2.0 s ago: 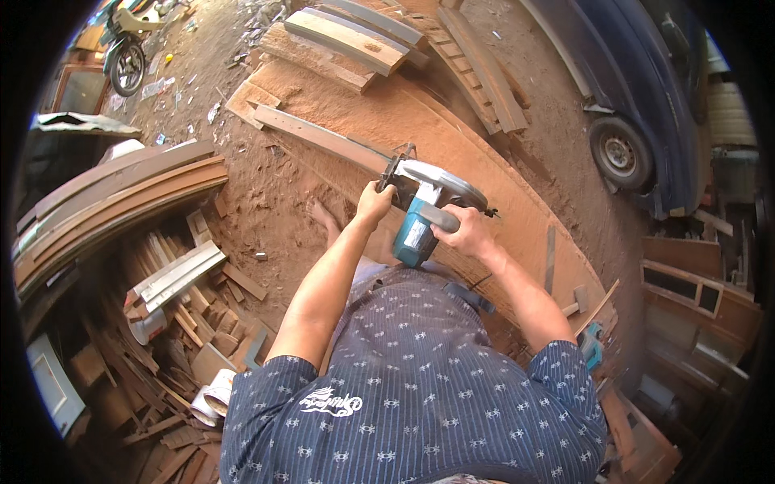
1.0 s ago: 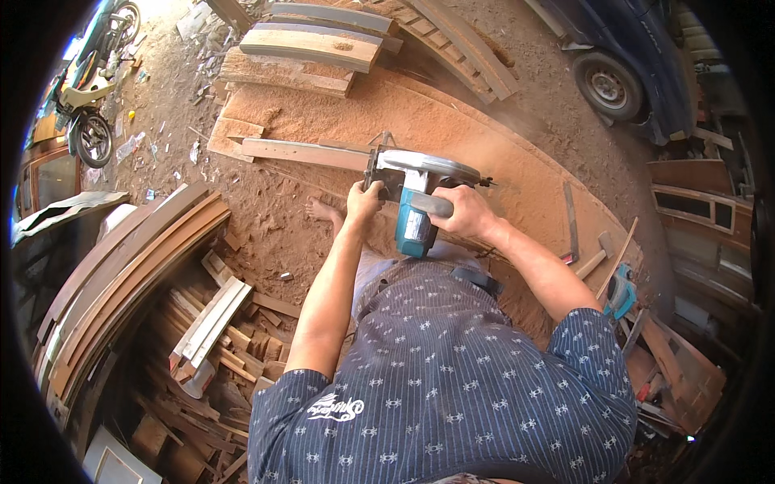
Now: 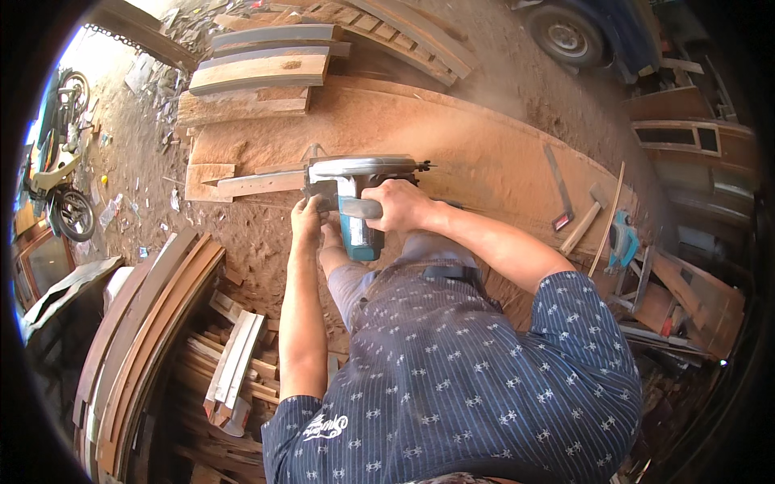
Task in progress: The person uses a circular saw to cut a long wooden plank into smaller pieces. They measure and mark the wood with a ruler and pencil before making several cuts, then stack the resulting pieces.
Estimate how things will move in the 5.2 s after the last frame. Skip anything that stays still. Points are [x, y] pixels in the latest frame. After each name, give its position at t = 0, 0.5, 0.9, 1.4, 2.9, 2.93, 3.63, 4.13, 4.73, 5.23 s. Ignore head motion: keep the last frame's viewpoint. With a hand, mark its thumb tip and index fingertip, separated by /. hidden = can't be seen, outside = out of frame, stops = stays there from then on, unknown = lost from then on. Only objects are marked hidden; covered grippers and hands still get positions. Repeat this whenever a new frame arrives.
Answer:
teal circular saw: [356, 196] [340, 194] [325, 198] [315, 201] [255, 208] [254, 209] [235, 207] [336, 191] [544, 130] [489, 172]
left hand: [318, 194]/[322, 195] [299, 199]/[305, 199] [289, 201]/[296, 201] [283, 201]/[286, 201] [231, 210]/[237, 210] [230, 210]/[236, 210] [216, 209]/[219, 210] [249, 218]/[253, 205] [337, 288]/[333, 288] [363, 243]/[356, 244]
right hand: [370, 222]/[372, 208] [349, 225]/[354, 211] [334, 224]/[338, 210] [326, 228]/[329, 214] [254, 242]/[260, 223] [253, 242]/[259, 223] [233, 241]/[238, 223] [354, 220]/[351, 196] [518, 147]/[513, 139] [477, 218]/[473, 216]

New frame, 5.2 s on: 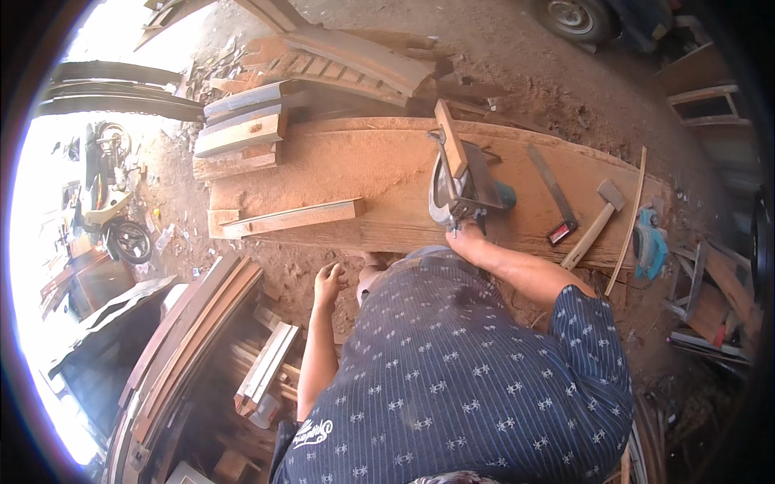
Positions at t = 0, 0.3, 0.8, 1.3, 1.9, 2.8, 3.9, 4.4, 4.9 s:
teal circular saw: [463, 184] [466, 181] [470, 180] [469, 180] [470, 176] [466, 186] [453, 233] [422, 220] [401, 212]
left hand: [338, 268]/[339, 267] [400, 213]/[400, 220] [455, 172]/[469, 202] [469, 179]/[477, 192] [469, 200]/[467, 200] [341, 247]/[353, 250] [390, 217]/[404, 224] [383, 212]/[378, 220] [366, 217]/[360, 216]
right hand: [452, 235]/[451, 233] [447, 240]/[448, 235] [472, 210]/[451, 216] [456, 222]/[467, 219] [465, 214]/[461, 218] [446, 231]/[448, 239] [475, 250]/[478, 237] [435, 250]/[435, 234] [417, 237]/[414, 224]

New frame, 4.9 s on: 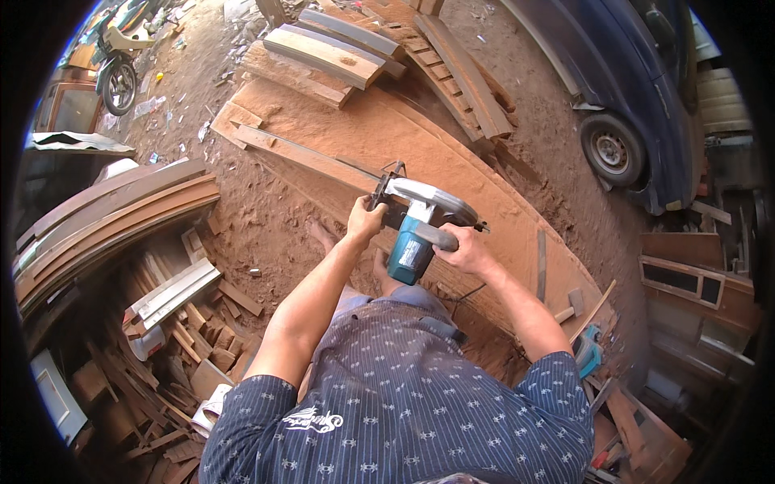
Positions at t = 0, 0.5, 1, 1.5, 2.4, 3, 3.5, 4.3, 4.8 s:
teal circular saw: [421, 220] [403, 211] [370, 197] [337, 190] [294, 170] [263, 161] [250, 153] [276, 165] [497, 305]
left hand: [385, 205]/[375, 201] [368, 196]/[362, 195] [339, 183]/[337, 187] [304, 174]/[303, 176] [267, 158]/[270, 163] [239, 150]/[245, 155] [226, 145]/[231, 150] [241, 143]/[246, 146] [378, 205]/[388, 169]
right hand: [436, 250]/[438, 237] [415, 238]/[417, 226] [379, 221]/[382, 210] [336, 206]/[337, 195] [287, 187]/[288, 173] [251, 174]/[256, 162] [234, 167]/[238, 154] [253, 200]/[264, 186] [474, 330]/[487, 320]

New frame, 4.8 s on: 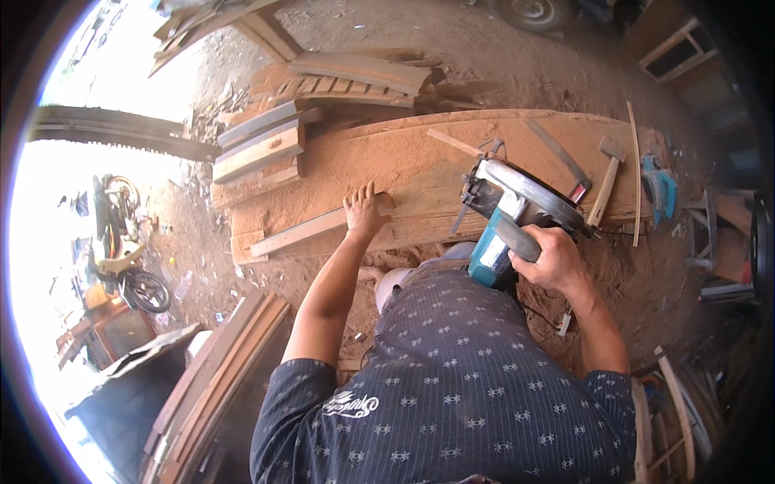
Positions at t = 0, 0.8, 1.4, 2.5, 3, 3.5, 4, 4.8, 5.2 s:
teal circular saw: [516, 218] [562, 165] [470, 233] [374, 222] [390, 216] [375, 222] [324, 233] [232, 253] [213, 259]
thick wooden plank: [317, 225] [342, 216] [358, 219] [297, 227] stops
left hand: [387, 218]/[370, 188] [291, 260]/[279, 220] [305, 250]/[297, 233] [405, 217]/[404, 218] [396, 209]/[388, 211] [382, 214]/[377, 214] [349, 225]/[347, 226] [277, 249]/[279, 251] [255, 259]/[259, 260]
right hand: [511, 254]/[518, 236] [551, 214]/[554, 200] [525, 249]/[535, 240] [450, 231]/[456, 218] [443, 215]/[443, 202] [424, 221]/[427, 209] [380, 235]/[385, 223] [283, 263]/[288, 252] [254, 271]/[260, 259]

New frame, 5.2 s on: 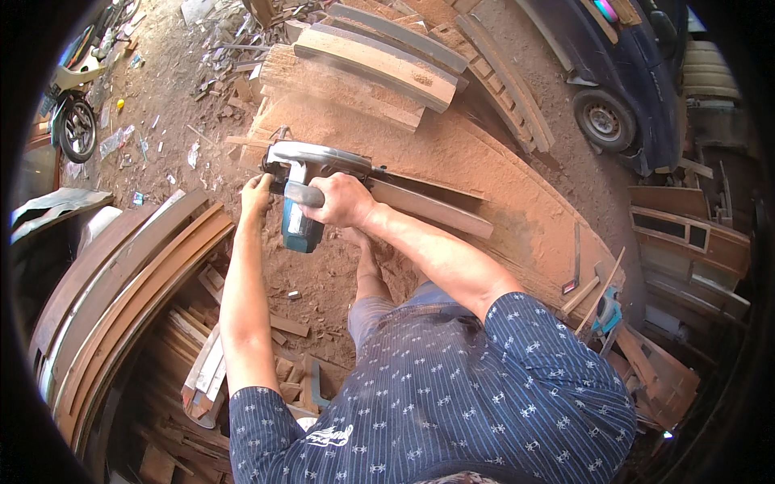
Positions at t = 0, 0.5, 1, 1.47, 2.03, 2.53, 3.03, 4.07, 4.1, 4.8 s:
teal circular saw: [309, 184] [367, 218] [591, 232] [563, 226] [571, 231] stops
thick wooden plank: [400, 198] [400, 198] [400, 198] [422, 199] [426, 247] [436, 280] [434, 283] [461, 298] [461, 296] [480, 223]
thin brown wooden offcut: [418, 183] [418, 183] [418, 183] [418, 183] [418, 183] [429, 170] [439, 164] hidden hidden hidden
left hand: [269, 175]/[269, 177] [286, 197]/[290, 195] [435, 176]/[436, 159] [434, 190]/[393, 198] [429, 266]/[427, 259] [454, 303]/[433, 291] [452, 301]/[418, 292] [453, 322]/[439, 304] [454, 320]/[440, 301] [478, 261]/[463, 254]
right hand: [304, 210]/[315, 197] [388, 247]/[393, 226] [607, 232]/[599, 220] [533, 249]/[534, 246] [516, 256]/[517, 244] [465, 186]/[468, 163] [479, 179]/[464, 149] [554, 294]/[553, 288] [556, 293]/[556, 287] [563, 323]/[565, 314]

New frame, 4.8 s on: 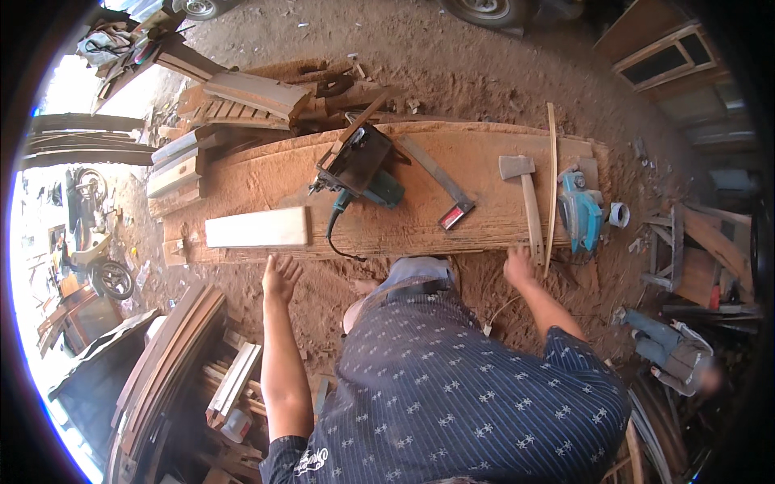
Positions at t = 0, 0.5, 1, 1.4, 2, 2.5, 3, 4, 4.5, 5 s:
thick wooden plank: [257, 229] [257, 229] [257, 229] [257, 229] [257, 229] [257, 229] [257, 229] [257, 229] [264, 225] [239, 235]
left hand: [272, 257]/[280, 255] [327, 332]/[328, 334] [344, 333]/[351, 330] [446, 462]/[450, 424] [380, 411]/[380, 411] [370, 378]/[367, 375] [363, 345]/[359, 343] [333, 273]/[316, 275] [328, 228]/[300, 217] [288, 249]/[278, 244]
right hand: [511, 265]/[512, 251] [465, 316]/[465, 313] [464, 346]/[452, 332] [498, 424]/[470, 410] [543, 279]/[546, 273] [606, 286]/[601, 292] [626, 289]/[618, 298] [648, 307]/[639, 318] [670, 307]/[666, 319] [673, 292]/[672, 304]

